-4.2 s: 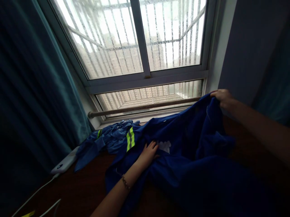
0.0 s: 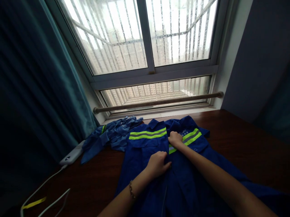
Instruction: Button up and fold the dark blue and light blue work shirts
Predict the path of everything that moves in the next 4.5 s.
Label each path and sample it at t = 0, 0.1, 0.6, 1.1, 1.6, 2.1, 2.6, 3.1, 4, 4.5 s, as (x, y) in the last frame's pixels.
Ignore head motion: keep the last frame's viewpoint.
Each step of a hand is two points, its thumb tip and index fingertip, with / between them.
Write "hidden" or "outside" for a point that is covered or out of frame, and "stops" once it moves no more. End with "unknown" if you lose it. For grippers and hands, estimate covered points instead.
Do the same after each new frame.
left hand: (169, 161)/(166, 159) (169, 164)/(167, 162) (171, 164)/(166, 165) (167, 153)/(166, 159) (166, 141)/(167, 140) (166, 139)/(165, 141) (168, 140)/(165, 139) (167, 138)/(165, 139) (163, 137)/(163, 137) (163, 137)/(161, 136)
right hand: (167, 137)/(170, 138) (167, 136)/(170, 137) (174, 126)/(174, 124) (167, 143)/(169, 141) (172, 148)/(170, 144) (170, 137)/(171, 142) (169, 139)/(167, 139) (168, 138)/(168, 139) (167, 140)/(165, 136) (167, 139)/(165, 136)

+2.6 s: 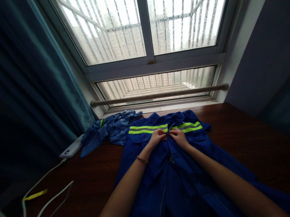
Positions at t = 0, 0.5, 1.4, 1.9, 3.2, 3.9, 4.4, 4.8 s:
left hand: (168, 135)/(165, 134) (168, 132)/(165, 133) (163, 132)/(163, 132) (163, 132)/(161, 131) (167, 132)/(164, 127) (167, 129)/(164, 128) (165, 147)/(164, 146) (165, 143)/(165, 143)
right hand: (169, 134)/(167, 133) (168, 133)/(168, 133) (167, 134)/(165, 131) (167, 134)/(165, 131) (168, 138)/(169, 137) (170, 142)/(170, 146) (169, 143)/(165, 140) (166, 142)/(166, 142)

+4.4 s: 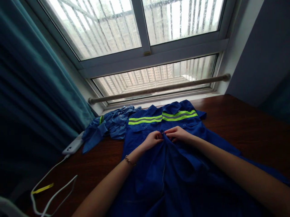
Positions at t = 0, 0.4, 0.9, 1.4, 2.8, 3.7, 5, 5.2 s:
left hand: (163, 141)/(163, 140) (164, 137)/(163, 137) (164, 136)/(165, 135) (162, 136)/(159, 135) (148, 151)/(149, 155) (172, 167)/(175, 162) (165, 154)/(167, 154) (168, 152)/(167, 150)
right hand: (167, 136)/(164, 134) (165, 136)/(164, 136) (166, 136)/(166, 136) (165, 139)/(165, 135) outside (174, 153)/(178, 155) (170, 151)/(169, 153) (170, 151)/(171, 150)

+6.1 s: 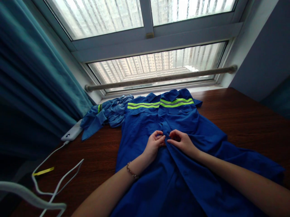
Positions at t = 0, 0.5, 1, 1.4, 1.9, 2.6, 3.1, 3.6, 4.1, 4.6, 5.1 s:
dark blue work shirt: (167, 145) (167, 145) (168, 146) (168, 145) (167, 134) stops
left hand: (166, 136)/(163, 134) (168, 140)/(163, 133) (170, 145)/(165, 135) (170, 142)/(165, 135) (163, 126)/(161, 119) (168, 152)/(170, 147) (168, 151)/(168, 149) (168, 153)/(168, 152) (168, 149)/(165, 149) (167, 148)/(164, 143) (169, 151)/(167, 144)
right hand: (168, 141)/(170, 138) (168, 143)/(169, 138) (168, 141)/(170, 141) (171, 135)/(171, 139) (170, 151)/(173, 148) (177, 144)/(180, 148) (172, 145)/(170, 149) (172, 153)/(170, 152) (172, 153)/(169, 150) (171, 151)/(172, 150) (172, 145)/(175, 152)

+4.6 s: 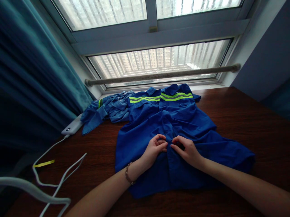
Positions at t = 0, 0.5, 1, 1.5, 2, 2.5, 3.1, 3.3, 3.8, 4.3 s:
left hand: (168, 144)/(166, 139) (170, 147)/(168, 139) (168, 135)/(167, 132) (166, 137)/(166, 134) (175, 153)/(173, 152) (176, 159)/(174, 158) (175, 154)/(171, 151) (175, 153)/(171, 151) (173, 143)/(171, 144) (173, 147)/(169, 146)
right hand: (172, 146)/(173, 145) (174, 141)/(176, 147) (170, 167)/(171, 162) (169, 174)/(171, 165) (181, 132)/(181, 137) (173, 149)/(175, 153) (174, 150)/(173, 153) (174, 150)/(172, 151) (174, 149)/(174, 151) (173, 155)/(175, 155)

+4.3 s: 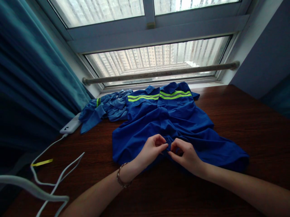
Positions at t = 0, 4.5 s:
dark blue work shirt: (166, 125) (175, 139)
left hand: (170, 145)/(167, 144) (153, 111)/(148, 106)

